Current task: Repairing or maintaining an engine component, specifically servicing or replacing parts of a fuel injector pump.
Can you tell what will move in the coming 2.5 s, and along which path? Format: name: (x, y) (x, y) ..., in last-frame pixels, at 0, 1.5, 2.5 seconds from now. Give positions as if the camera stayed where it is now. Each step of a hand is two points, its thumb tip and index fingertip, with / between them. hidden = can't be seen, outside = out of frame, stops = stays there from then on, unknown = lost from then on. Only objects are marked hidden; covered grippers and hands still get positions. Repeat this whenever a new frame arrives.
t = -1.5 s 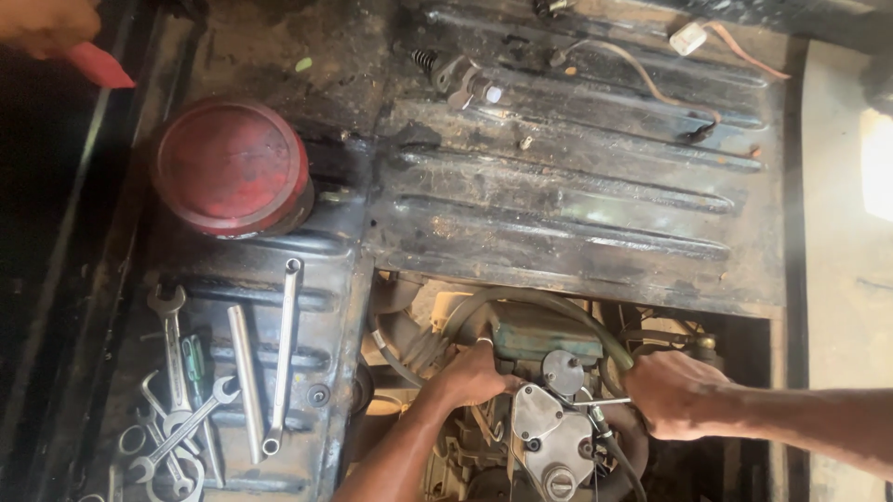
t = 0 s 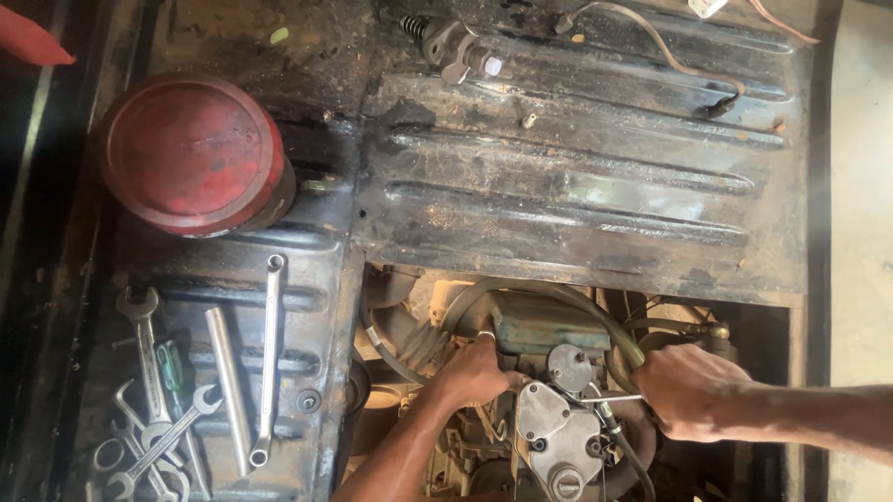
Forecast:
left hand: (528, 383)/(492, 352) (523, 381)/(491, 347) outside
right hand: (678, 403)/(672, 398) (668, 399)/(665, 403) outside

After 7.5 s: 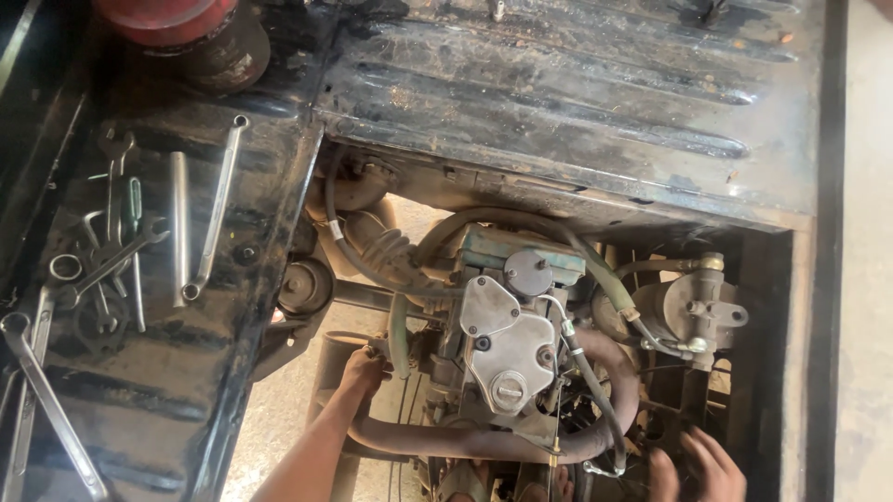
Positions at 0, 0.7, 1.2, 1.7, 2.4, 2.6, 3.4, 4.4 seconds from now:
right hand: (652, 447)/(680, 432) (623, 410)/(639, 394) (626, 408)/(636, 388) stops

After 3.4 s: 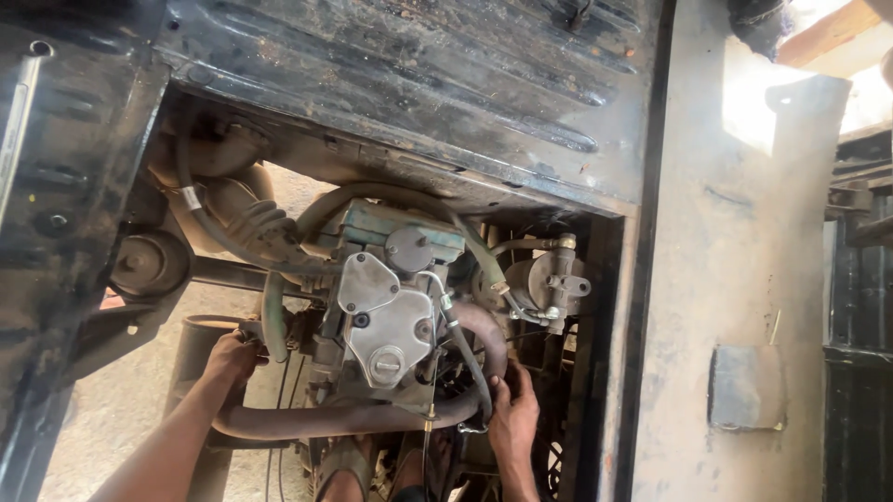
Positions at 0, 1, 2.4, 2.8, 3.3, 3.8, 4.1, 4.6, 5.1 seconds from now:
left hand: (259, 340)/(267, 340) (261, 342)/(268, 343) (260, 364)/(256, 370) (260, 365)/(257, 379) (262, 365)/(258, 369) (297, 390)/(293, 370) (450, 446)/(461, 413) (436, 457)/(432, 447) (454, 446)/(474, 407)
right hand: (500, 378)/(510, 359) (500, 380)/(510, 360) (513, 402)/(531, 358) (479, 453)/(476, 451) (484, 434)/(500, 414) (493, 444)/(486, 448) (490, 447)/(482, 460) stops

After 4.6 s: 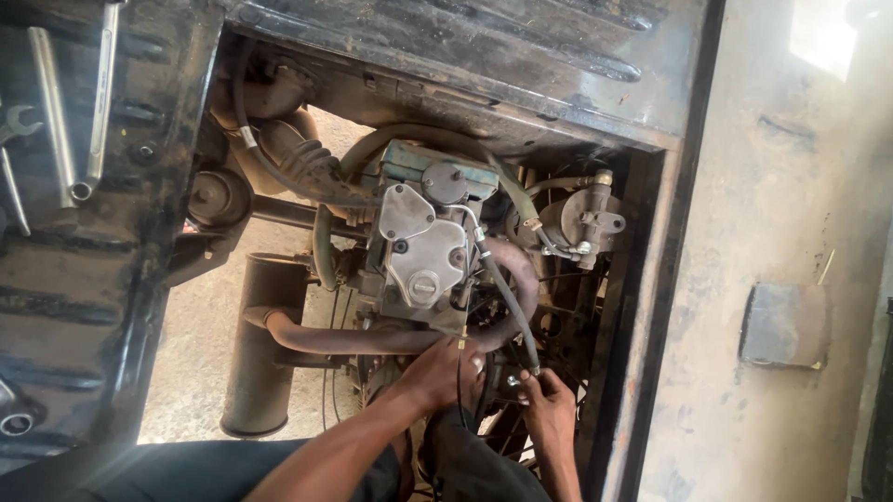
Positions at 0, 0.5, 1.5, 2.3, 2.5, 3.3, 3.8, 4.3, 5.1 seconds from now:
black rubber fuel hose with metal fittings: (515, 310) (514, 309) (510, 298) (508, 301) (508, 301) (509, 306) (537, 302) (557, 282) (556, 266)
left hand: (474, 376)/(471, 368) (491, 365)/(511, 331) (389, 433)/(388, 420) (390, 387)/(386, 382) (397, 378)/(390, 378) (403, 380)/(391, 384) stops
right hand: (525, 372)/(520, 385) (525, 374)/(522, 387) (521, 364)/(527, 362) (516, 382)/(536, 338) (521, 389)/(541, 345) (517, 359)/(535, 337) (590, 329)/(592, 317) (630, 253)/(617, 244) (581, 226)/(571, 220)

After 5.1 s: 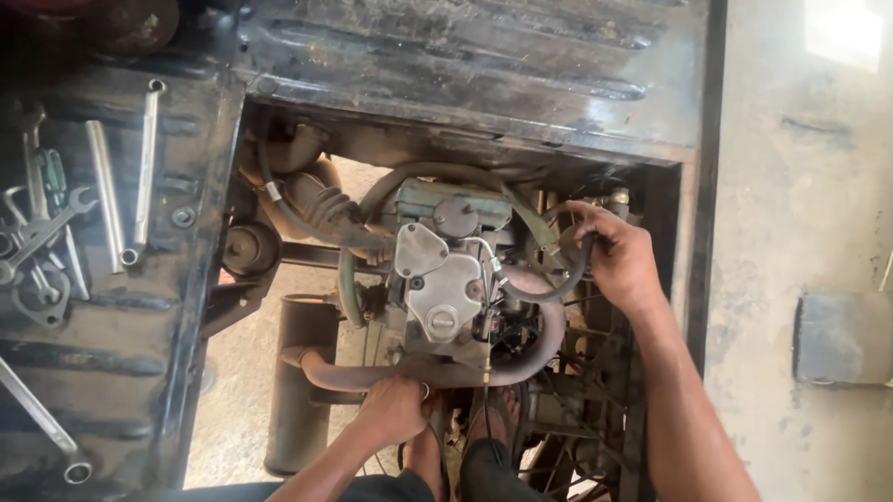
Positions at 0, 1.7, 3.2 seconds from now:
left hand: (430, 404)/(419, 410) (262, 399)/(262, 397) (347, 320)/(350, 318)

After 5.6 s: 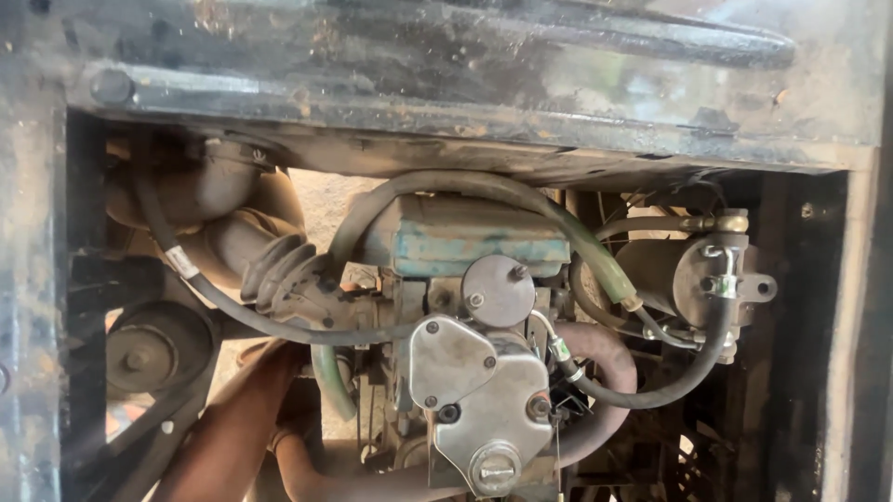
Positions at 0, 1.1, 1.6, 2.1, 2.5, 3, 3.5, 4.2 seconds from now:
fuel injector pump with spring: hidden hidden hidden hidden hidden hidden outside (264, 440)
left hand: (323, 339)/(329, 331) (297, 347)/(307, 340) (316, 320)/(327, 313) (319, 320)/(329, 313) (319, 333)/(328, 326) (305, 375)/(302, 368) (308, 430)/(316, 407) unknown

